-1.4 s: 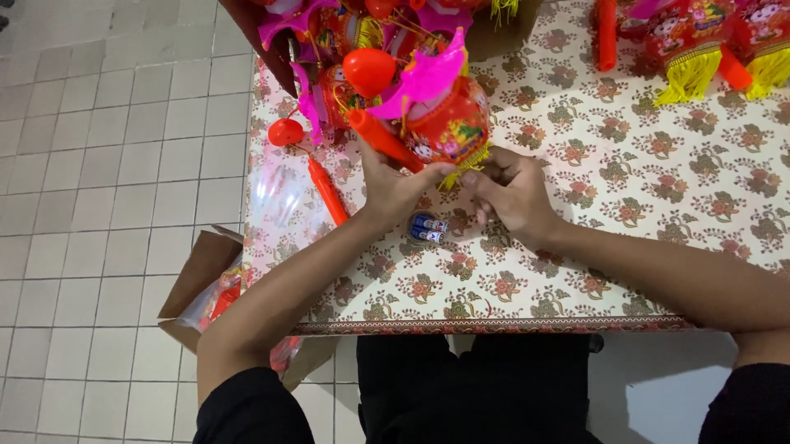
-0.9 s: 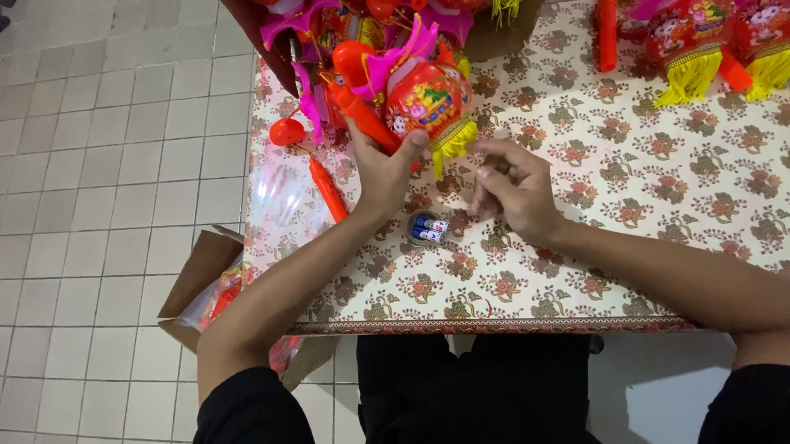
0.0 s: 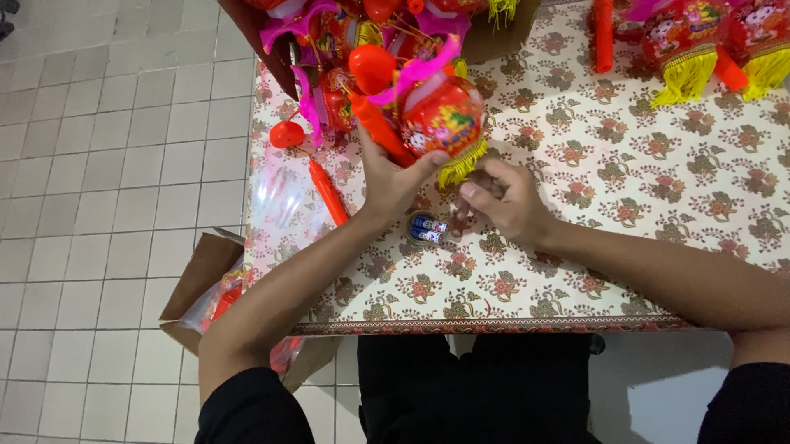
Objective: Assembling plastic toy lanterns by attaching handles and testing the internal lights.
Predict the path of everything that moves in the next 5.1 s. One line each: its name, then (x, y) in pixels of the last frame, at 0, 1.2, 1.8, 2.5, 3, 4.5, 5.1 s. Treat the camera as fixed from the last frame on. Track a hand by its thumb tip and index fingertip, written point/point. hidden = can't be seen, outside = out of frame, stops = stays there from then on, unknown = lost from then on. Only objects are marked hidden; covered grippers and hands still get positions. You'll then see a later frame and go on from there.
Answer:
red toy lantern with pink roof and handle: (439, 113) (439, 119) (444, 133) (449, 146) (453, 143) (456, 140) (459, 139)
left hand: (454, 156)/(379, 91) (446, 160)/(383, 96) (432, 173)/(385, 110) (434, 183)/(391, 117) (439, 176)/(398, 103) (445, 179)/(400, 116) (461, 181)/(407, 115)
right hand: (462, 190)/(452, 186) (478, 158)/(483, 191) (461, 180)/(466, 143) (470, 193)/(472, 196) (494, 136)/(483, 122) (512, 105)/(507, 100) (521, 129)/(527, 127)

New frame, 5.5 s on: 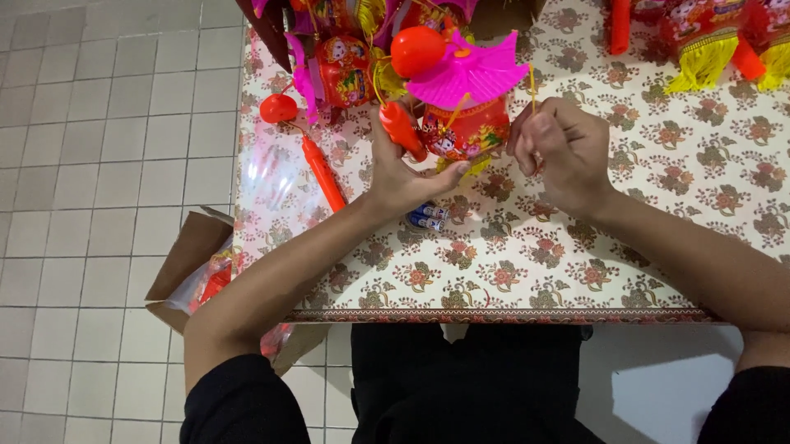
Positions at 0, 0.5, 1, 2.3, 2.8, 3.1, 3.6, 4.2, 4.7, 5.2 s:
red toy lantern with pink roof and handle: (463, 121) (454, 118) (444, 103) (487, 124) (474, 118) (470, 114) (452, 103) (470, 109) (486, 121) (499, 109)
left hand: (459, 163)/(408, 110) (459, 160)/(400, 109) (449, 147)/(378, 88) (459, 157)/(417, 94) (456, 152)/(401, 89) (459, 152)/(380, 86) (442, 145)/(377, 96) (446, 138)/(405, 86) (413, 120)/(404, 99) (438, 126)/(414, 110)
right hand: (539, 118)/(530, 151) (509, 135)/(498, 146) (520, 111)/(503, 133) (526, 124)/(533, 86) (525, 112)/(527, 107) (521, 126)/(518, 116) (491, 128)/(480, 135) (490, 143)/(512, 99) (503, 146)/(533, 103) (525, 129)/(546, 102)

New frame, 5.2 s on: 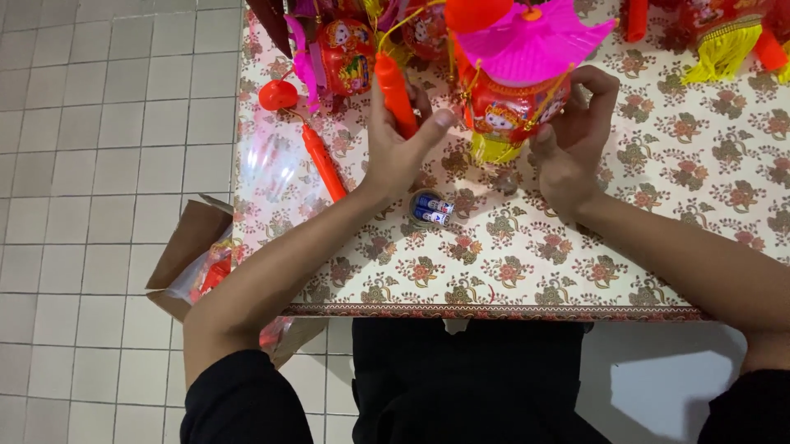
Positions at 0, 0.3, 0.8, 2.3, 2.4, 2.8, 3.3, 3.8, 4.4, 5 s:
red toy lantern with pink roof and handle: (513, 96) (499, 109) (516, 95) (449, 106) (458, 111) (448, 102) (453, 113) (444, 108) (444, 115) (488, 139)
left hand: (448, 114)/(422, 96) (445, 109)/(416, 72) (443, 128)/(429, 70) (423, 145)/(391, 68) (436, 147)/(391, 72) (410, 137)/(385, 61) (421, 152)/(393, 66) (407, 148)/(375, 60) (409, 156)/(367, 69) (462, 179)/(434, 96)
right hand: (541, 118)/(564, 89) (528, 133)/(553, 86) (550, 122)/(572, 75) (495, 161)/(495, 146) (490, 163)/(492, 152) (493, 156)/(490, 157) (493, 167)/(483, 146) (478, 173)/(481, 154) (472, 169)/(480, 190) (513, 172)/(515, 122)

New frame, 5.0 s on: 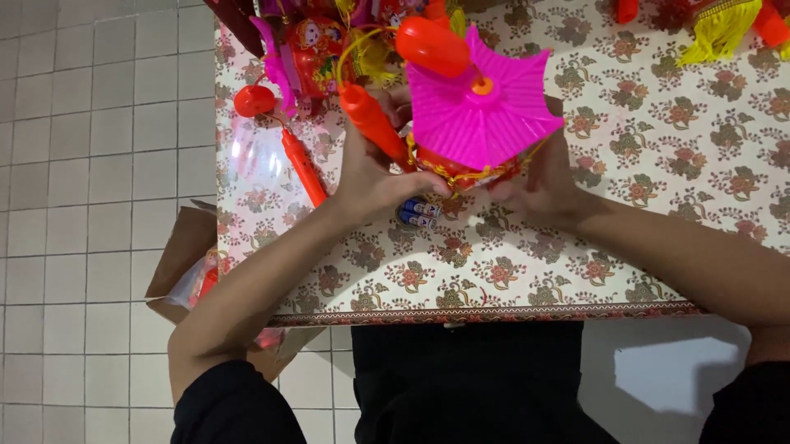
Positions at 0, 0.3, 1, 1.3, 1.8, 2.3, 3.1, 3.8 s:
red toy lantern with pink roof and handle: (472, 142) (483, 147) (526, 96) (525, 87) (526, 88) (523, 85) (525, 80) (522, 66)
left hand: (445, 188)/(411, 100) (443, 202)/(419, 94) (358, 84)/(370, 39) (387, 79)/(368, 62) (355, 86)/(376, 57) (349, 78)/(385, 89) (400, 103)/(392, 48) (378, 86)/(399, 41)
right hand: (501, 174)/(501, 121) (478, 188)/(506, 122) (527, 113)/(623, 71) (562, 109)/(623, 50) (559, 93)/(625, 52) (560, 98)/(623, 49) (553, 104)/(621, 48) (539, 81)/(600, 6)

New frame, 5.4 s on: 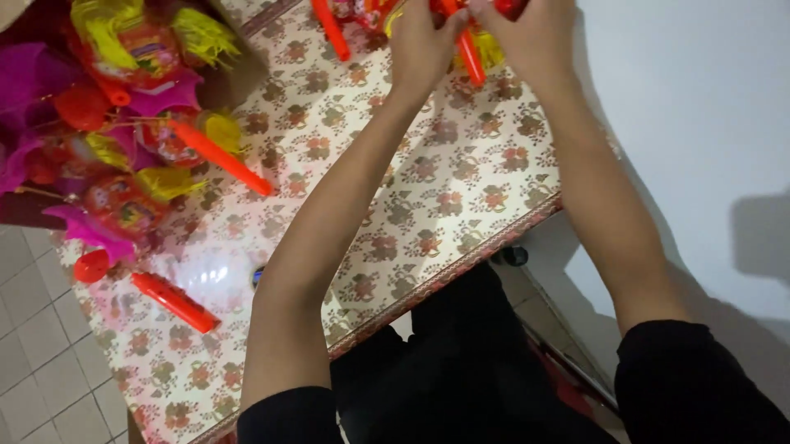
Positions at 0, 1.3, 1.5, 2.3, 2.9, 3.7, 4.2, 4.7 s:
red toy lantern with pink roof and handle: (479, 17) (756, 73) stops
red toy lantern with pink roof and handle: (173, 136) (173, 136) (425, 19) (412, 53) (485, 134) (483, 129) (483, 123) (478, 139)
left hand: (465, 11)/outside (422, 76)/(410, 86) (423, 91)/(411, 90) (430, 92)/(365, 37) (472, 173)/(434, 68) (441, 137)/(448, 113) (426, 137)/(423, 165) (474, 186)/(460, 101)
right hand: outside (431, 77)/(450, 23) (476, 68)/(477, 32) (514, 120)/(529, 117) (583, 118)/(621, 119) (570, 64)/(596, 45) (566, 41)/(581, 20) (552, 55)/(562, 31)

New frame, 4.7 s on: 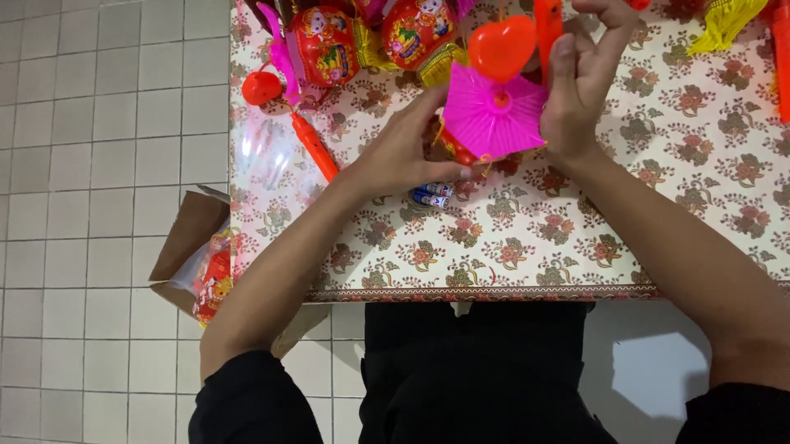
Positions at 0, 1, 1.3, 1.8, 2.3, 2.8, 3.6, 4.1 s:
red toy lantern with pink roof and handle: (481, 126) (436, 82) (441, 86) (439, 83) (416, 74) (423, 72) (429, 78) (419, 74)
left hand: (475, 175)/(464, 84) (420, 110)/(404, 41) (426, 114)/(410, 42) (408, 117)/(400, 55) (379, 106)/(391, 49) (396, 110)/(391, 47) (401, 118)/(392, 57) (390, 111)/(377, 43)
right hand: (565, 36)/(577, 10) (499, 82)/(490, 48) (502, 82)/(493, 44) (470, 138)/(487, 132) (458, 144)/(474, 147) (476, 171)/(464, 172) (456, 160)/(442, 148) (466, 153)/(457, 165)

